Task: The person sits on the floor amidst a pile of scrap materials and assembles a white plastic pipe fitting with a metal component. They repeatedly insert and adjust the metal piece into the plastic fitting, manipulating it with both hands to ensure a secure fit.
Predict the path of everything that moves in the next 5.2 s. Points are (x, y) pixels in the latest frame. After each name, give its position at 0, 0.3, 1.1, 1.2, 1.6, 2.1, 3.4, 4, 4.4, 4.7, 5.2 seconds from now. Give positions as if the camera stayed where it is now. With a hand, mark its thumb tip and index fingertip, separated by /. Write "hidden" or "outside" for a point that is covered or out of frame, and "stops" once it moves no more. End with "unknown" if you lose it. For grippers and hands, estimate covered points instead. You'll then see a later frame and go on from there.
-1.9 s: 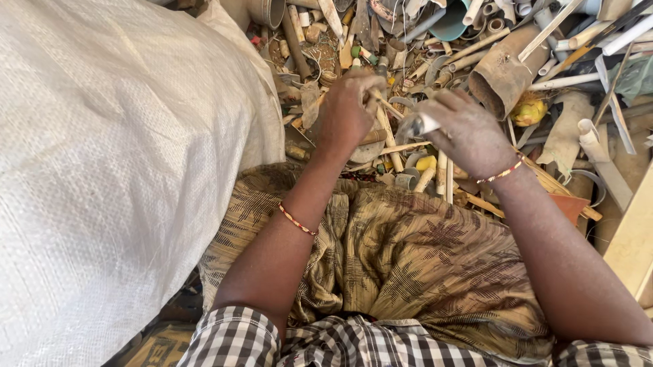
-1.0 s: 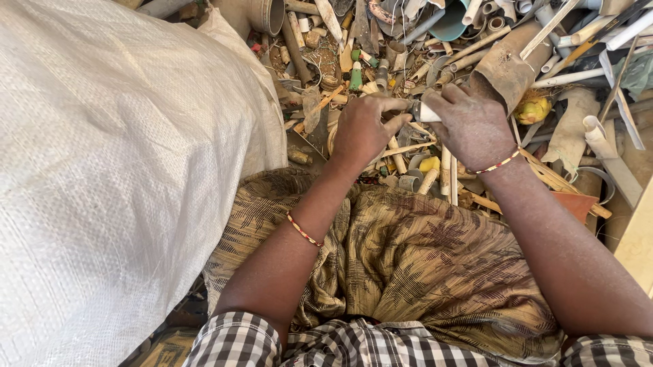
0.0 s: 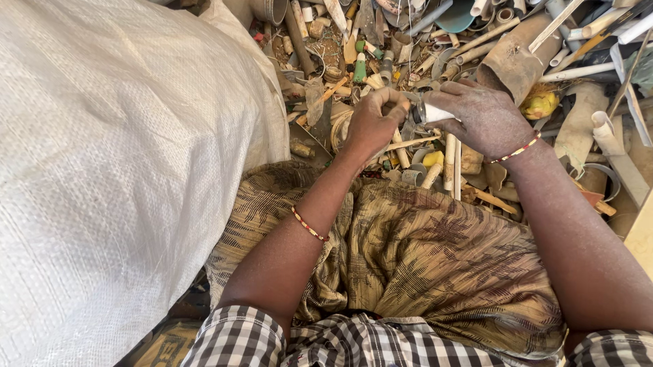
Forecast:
white plastic pipe fitting with dark metal end: (436, 113) (437, 109) (440, 97) (441, 97) (441, 88) (436, 77) (441, 73) (426, 90) (422, 91) (415, 87) (414, 91)
left hand: (402, 104)/(402, 102) (388, 81)/(386, 76) (354, 61)/(349, 59) (352, 63)/(349, 59) (346, 72)/(356, 63) (389, 86)/(379, 69) (396, 89)/(395, 78) (354, 74)/(356, 57) (370, 84)/(368, 86) (332, 69)/(334, 68) (373, 79)/(375, 67)
right hand: (429, 128)/(422, 100) (414, 130)/(414, 108) (437, 108)/(429, 83) (434, 108)/(428, 85) (422, 105)/(427, 84) (399, 90)/(402, 84) (405, 87)/(409, 79) (412, 103)/(408, 79) (410, 105)/(403, 81) (410, 101)/(412, 62) (407, 112)/(404, 77)

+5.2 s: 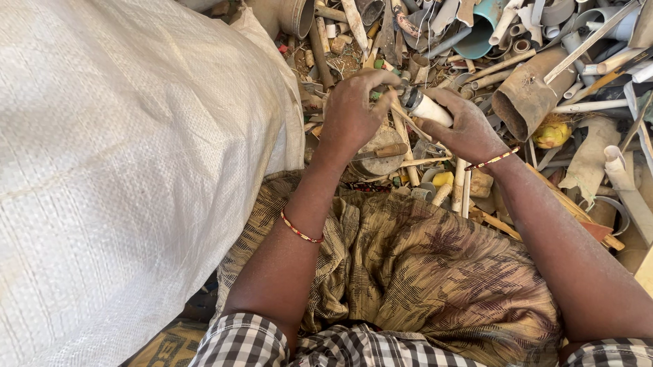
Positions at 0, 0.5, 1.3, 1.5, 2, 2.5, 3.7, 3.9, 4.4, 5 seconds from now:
white plastic pipe fitting with dark metal end: (430, 109) (433, 110) (436, 106) (433, 106) (455, 78) (456, 80) (457, 84) (460, 81) (456, 84) (440, 95)
left hand: (391, 95)/(393, 84) (408, 117)/(414, 94) (415, 121)/(416, 95) (413, 120)/(414, 96) (429, 110)/(424, 94) (420, 115)/(435, 104) (437, 114)/(436, 107) (434, 112)/(437, 102) (428, 112)/(431, 98) (421, 103)/(419, 101)
right hand: (421, 128)/(421, 96) (420, 128)/(420, 97) (429, 123)/(425, 93) (431, 119)/(425, 91) (457, 81)/(456, 58) (459, 80)/(454, 70) (469, 78)/(451, 74) (473, 76)/(456, 67) (464, 77)/(454, 73) (451, 84)/(440, 71)

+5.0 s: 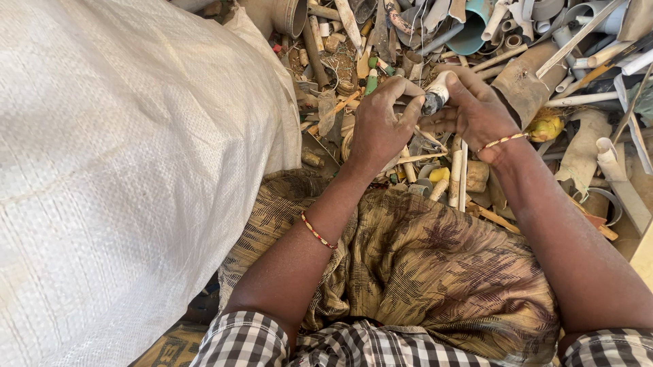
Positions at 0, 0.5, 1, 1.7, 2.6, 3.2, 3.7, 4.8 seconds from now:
white plastic pipe fitting with dark metal end: (438, 92) (427, 103) (425, 128) (438, 119) (442, 127) (440, 117) (451, 96) (434, 94)
left hand: (418, 99)/(416, 98) (413, 100)/(414, 96) (422, 123)/(421, 104) (428, 121)/(413, 109) (422, 115)/(417, 109) (413, 104)/(410, 104) (393, 97)/(392, 93) (396, 98)/(398, 82)
right hand: (448, 80)/(436, 68) (419, 123)/(416, 92) (423, 130)/(420, 96) (431, 130)/(433, 93) (443, 119)/(422, 111) (443, 114)/(428, 108) (445, 110)/(451, 87) (429, 103)/(435, 83)

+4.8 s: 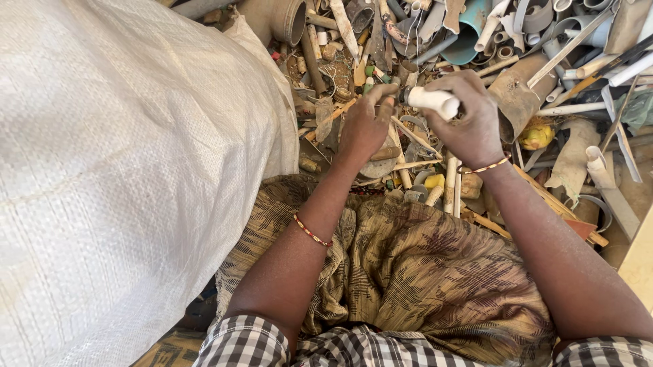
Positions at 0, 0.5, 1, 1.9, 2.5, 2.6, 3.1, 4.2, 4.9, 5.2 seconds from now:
white plastic pipe fitting with dark metal end: (428, 100) (416, 104) (410, 111) (407, 123) (398, 130) (398, 132) (406, 131) (422, 121) (413, 144) (414, 148)
left hand: (392, 103)/(394, 89) (424, 122)/(420, 83) (406, 122)/(414, 92) (417, 138)/(414, 106) (412, 149)/(403, 126) (410, 151)/(405, 126) (407, 139)/(407, 125) (423, 119)/(420, 100) (431, 159)/(426, 135) (425, 169)/(419, 148)
right hand: (424, 109)/(429, 89) (423, 117)/(427, 100) (427, 115)/(433, 113) (435, 116)/(432, 107) (428, 125)/(422, 113) (428, 125)/(422, 115) (432, 126)/(431, 120) (454, 111)/(445, 111) (430, 127)/(432, 128) (426, 134)/(436, 135)

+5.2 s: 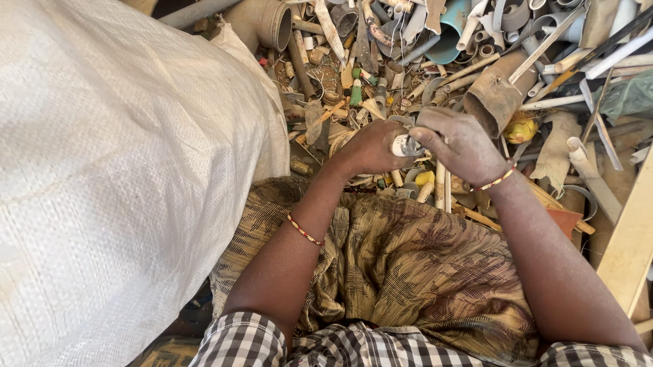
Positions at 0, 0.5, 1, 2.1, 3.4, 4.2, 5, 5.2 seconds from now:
white plastic pipe fitting with dark metal end: (402, 146) (409, 137) (413, 126) (404, 139) (397, 133) (392, 134) stops
left hand: (414, 166)/(408, 147) (413, 149)/(414, 132) (416, 140)/(411, 118) (404, 114)/(398, 120) (414, 154)/(412, 140) (409, 151)/(410, 126) (407, 138)/(404, 115) (416, 141)/(412, 122)
right hand: (412, 132)/(423, 133) (427, 108)/(433, 126) (435, 95)/(434, 117) (425, 108)/(429, 125) (466, 97)/(470, 104) (411, 143)/(411, 122) (406, 137)/(411, 124) (406, 138)/(411, 124)

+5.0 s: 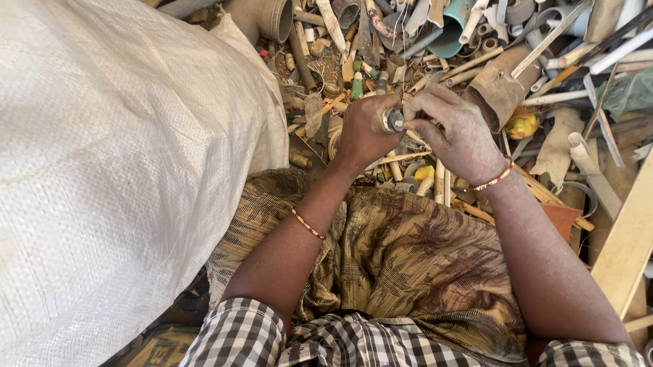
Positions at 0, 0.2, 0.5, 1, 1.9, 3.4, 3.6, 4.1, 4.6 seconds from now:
left hand: (406, 129)/(404, 105) (415, 132)/(412, 113) (412, 130)/(406, 113) (392, 113)/(386, 100) (388, 123)/(388, 102) (388, 121)/(396, 95) (385, 121)/(393, 97) (386, 122)/(391, 92) (397, 129)/(401, 88)
right hand: (405, 126)/(410, 113) (404, 127)/(410, 113) (413, 128)/(413, 120) (413, 126)/(406, 113) (399, 118)/(411, 113) (435, 101)/(433, 97) (431, 105)/(440, 104) (411, 115)/(407, 102) (410, 118)/(416, 112)

